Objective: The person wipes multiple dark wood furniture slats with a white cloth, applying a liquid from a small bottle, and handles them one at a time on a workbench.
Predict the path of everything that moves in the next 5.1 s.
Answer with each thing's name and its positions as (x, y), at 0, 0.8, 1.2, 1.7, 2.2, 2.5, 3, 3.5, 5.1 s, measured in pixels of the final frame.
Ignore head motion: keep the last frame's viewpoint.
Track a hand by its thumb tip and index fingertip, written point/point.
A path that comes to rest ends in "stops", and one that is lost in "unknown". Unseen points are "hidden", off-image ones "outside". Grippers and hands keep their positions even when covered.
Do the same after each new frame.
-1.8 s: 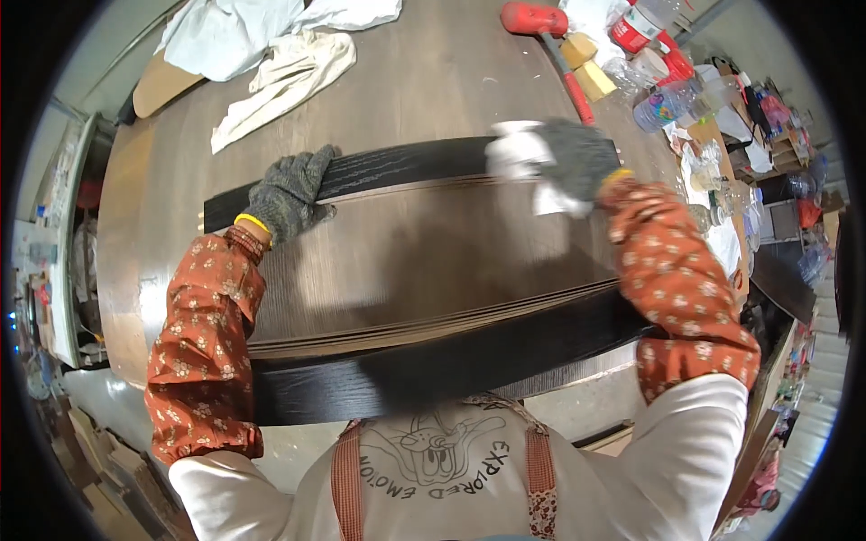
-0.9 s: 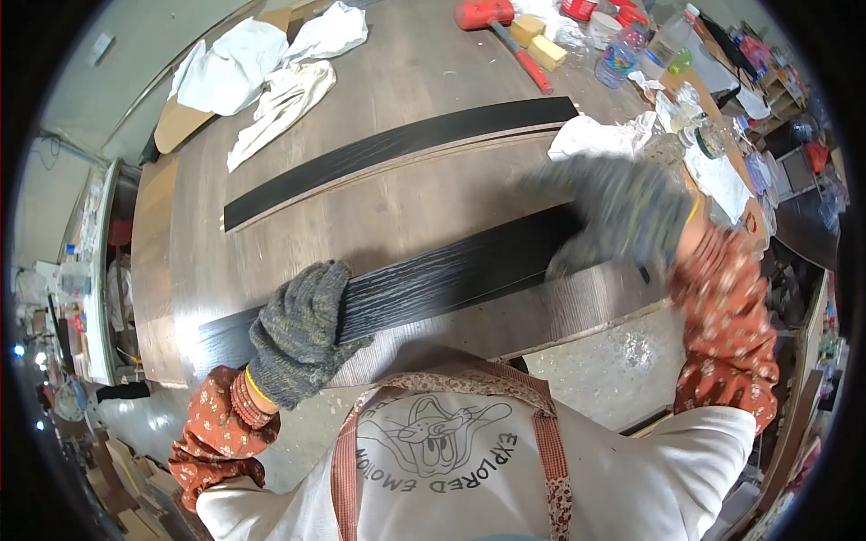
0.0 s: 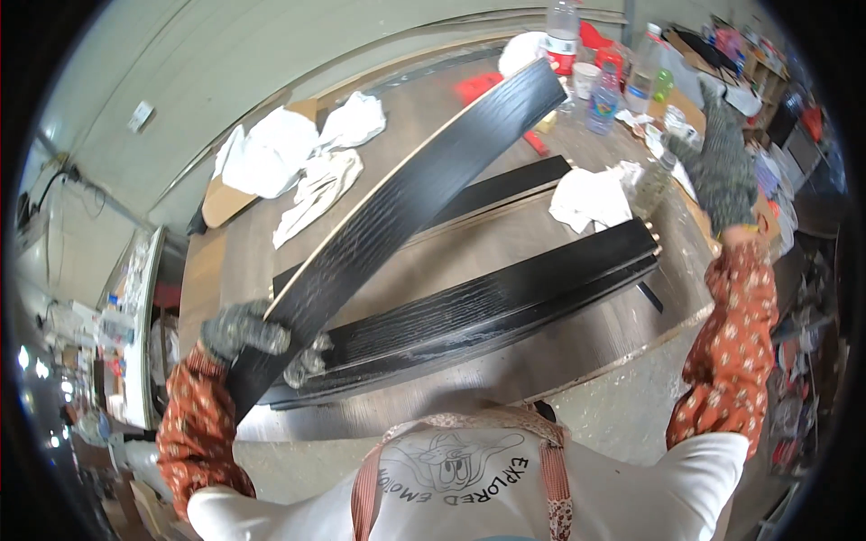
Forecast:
white wiping cloth: (590, 197) (590, 197) (581, 201) (619, 146) (610, 180) (759, 184) (150, 165) outside (313, 484)
dark wood slat: (386, 223) (373, 220) (411, 224) (414, 221) (484, 265) (453, 239) (262, 273) (146, 462) (104, 367)
left hand: (284, 345)/(307, 329) (282, 284)/(296, 271) (308, 356)/(332, 323) (345, 327)/(369, 287) (380, 367)/(413, 327) (344, 370)/(368, 331) (214, 337)/(201, 307) (203, 534)/(168, 532) (94, 353)/(57, 342)
right hand: (670, 131)/(697, 84) (524, 236)/(517, 201) (596, 217)/(593, 175) (612, 140)/(615, 119) (627, 165)/(624, 136) (762, 180)/(770, 173) (226, 156)/(231, 85) outside (324, 468)/(313, 463)

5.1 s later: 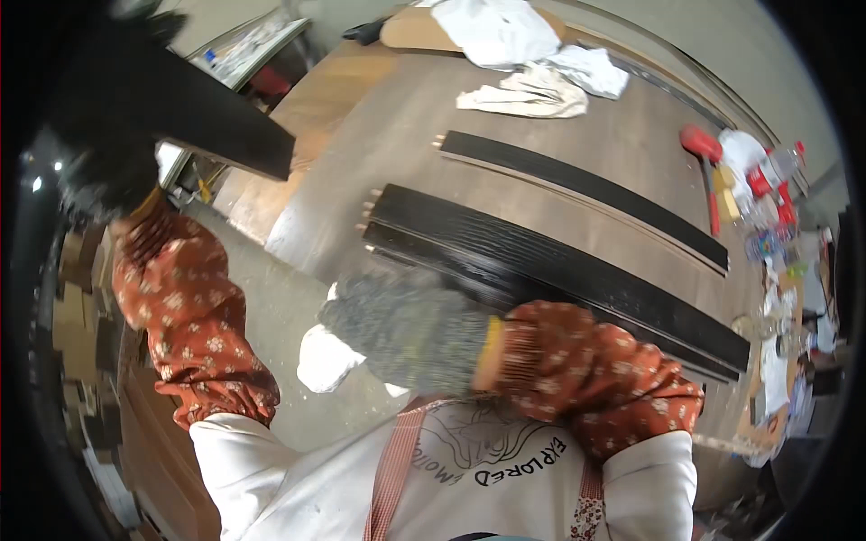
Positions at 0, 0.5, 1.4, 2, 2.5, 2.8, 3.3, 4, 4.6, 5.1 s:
white wiping cloth: (329, 356) (679, 443) (583, 267) (765, 400) (638, 296) (505, 240) (536, 241) (446, 189) (268, 200) (315, 195)
dark wood slat: (169, 97) (599, 164) (565, 165) stops
left hand: (171, 72)/(131, 41) (561, 174)/(576, 134) (537, 222)/(558, 181) (477, 305)/(519, 243) (485, 302)/(534, 236) (490, 304)/(520, 249) (575, 317)/(597, 277) (404, 214)/(378, 179) (279, 220)/(265, 196) (294, 227)/(301, 202)
right hand: (350, 345)/(340, 332) (677, 458)/(704, 459) (611, 288)/(643, 252) (769, 395)/(785, 403) (645, 314)/(675, 284) (515, 259)/(560, 216) (616, 338)/(654, 275) (607, 334)/(646, 273) (613, 333)/(654, 275) (637, 322)/(660, 279)

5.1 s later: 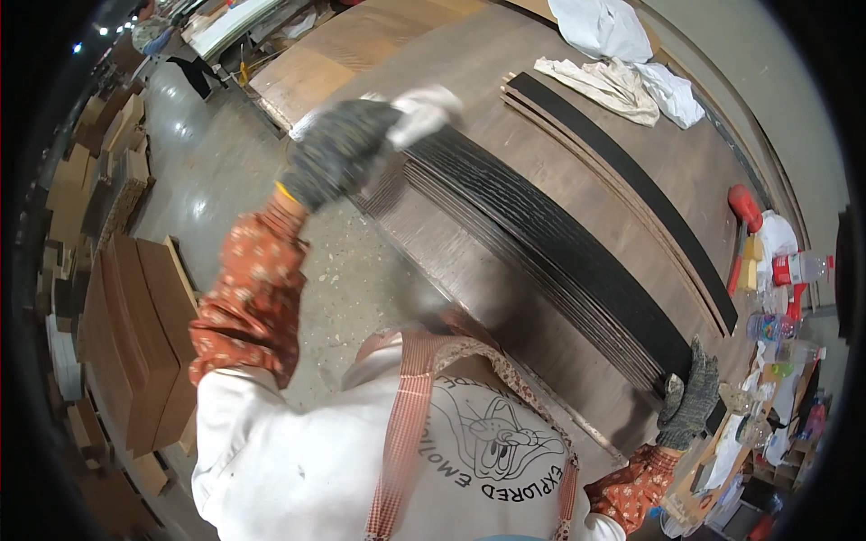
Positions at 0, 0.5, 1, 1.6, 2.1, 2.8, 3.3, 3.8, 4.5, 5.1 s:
white wiping cloth: (419, 115) (519, 171) (391, 68) (652, 212) (726, 389) (723, 437) (722, 448) (730, 441) (713, 387) (679, 335)
dark wood slat: (562, 233) (562, 233) (562, 233) (562, 233) (562, 233) (562, 233) (562, 233) (643, 319) (624, 319) (610, 314)
left hand: (375, 142)/(401, 117) (496, 167)/(519, 148) (364, 99)/(365, 65) (554, 186)/(567, 161) (558, 218)/(564, 201) (549, 220)/(556, 192) (565, 293)/(610, 256) (598, 291)/(624, 244) (575, 319)/(627, 266) (574, 323)/(623, 267)
right hand: (670, 369)/(698, 339) (678, 370)/(699, 343) (682, 370)/(705, 342) (577, 252)/(625, 214) (701, 390)/(727, 384) (716, 443)/(725, 447) (717, 456)/(724, 460) (723, 454)/(732, 455) (693, 407)/(715, 406) (663, 364)/(686, 350)

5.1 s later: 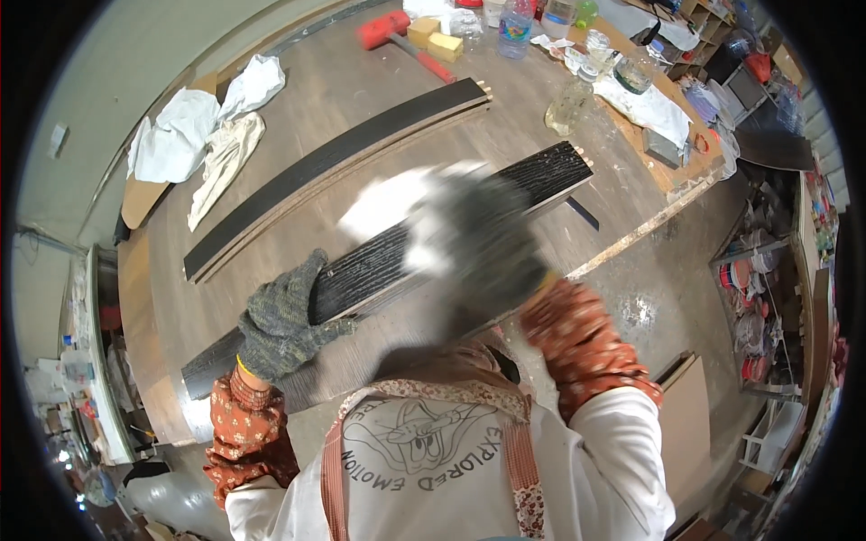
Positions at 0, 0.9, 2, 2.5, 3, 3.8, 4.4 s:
white wiping cloth: (399, 210) (403, 193) (217, 339) (302, 302) (154, 369) (193, 338) (193, 338)
dark wood slat: (382, 264) (336, 267) (349, 250) (393, 252) (355, 284) (403, 245) (415, 232)
small metal scraper blade: (583, 212) (583, 212) (583, 212) (583, 212) (576, 215) (564, 218) (571, 244)
left hand: (350, 326)/(320, 255) (501, 230)/(487, 198) (231, 344)/(211, 333) (268, 333)/(251, 306) (144, 382)/(132, 374) (227, 332)/(197, 283) (383, 306)/(356, 226)
right hand: (442, 226)/(432, 195) (507, 210)/(482, 136) (500, 170)/(495, 151) (515, 159)/(508, 147) (507, 172)/(505, 147) (581, 232)/(571, 219) (585, 256)/(585, 246)

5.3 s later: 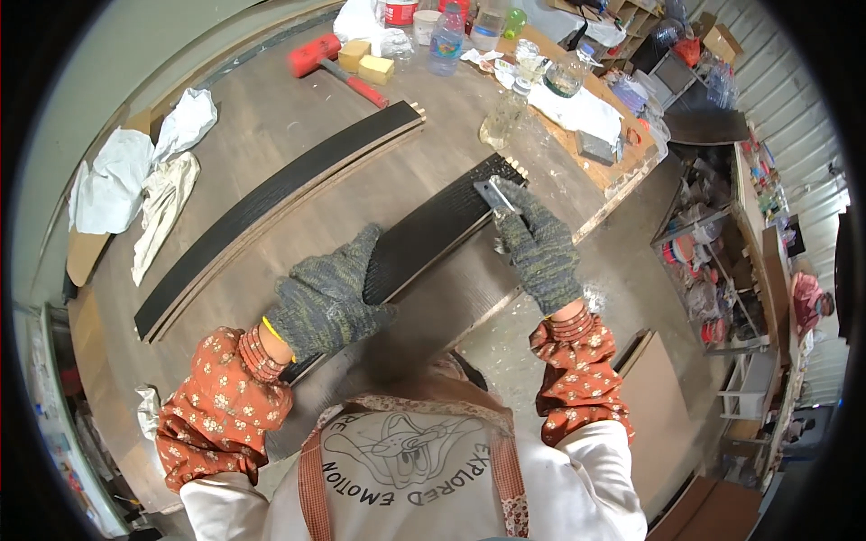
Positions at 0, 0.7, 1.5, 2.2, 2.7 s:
dark wood slat: (395, 257) (413, 269) stops
small metal scraper blade: (492, 197) (512, 188) (490, 190) (509, 182) (523, 186)
right hand: (498, 221)/(495, 196) (506, 206)/(519, 193) (488, 208)/(502, 192) (493, 192)/(510, 190) (506, 197)/(519, 176)

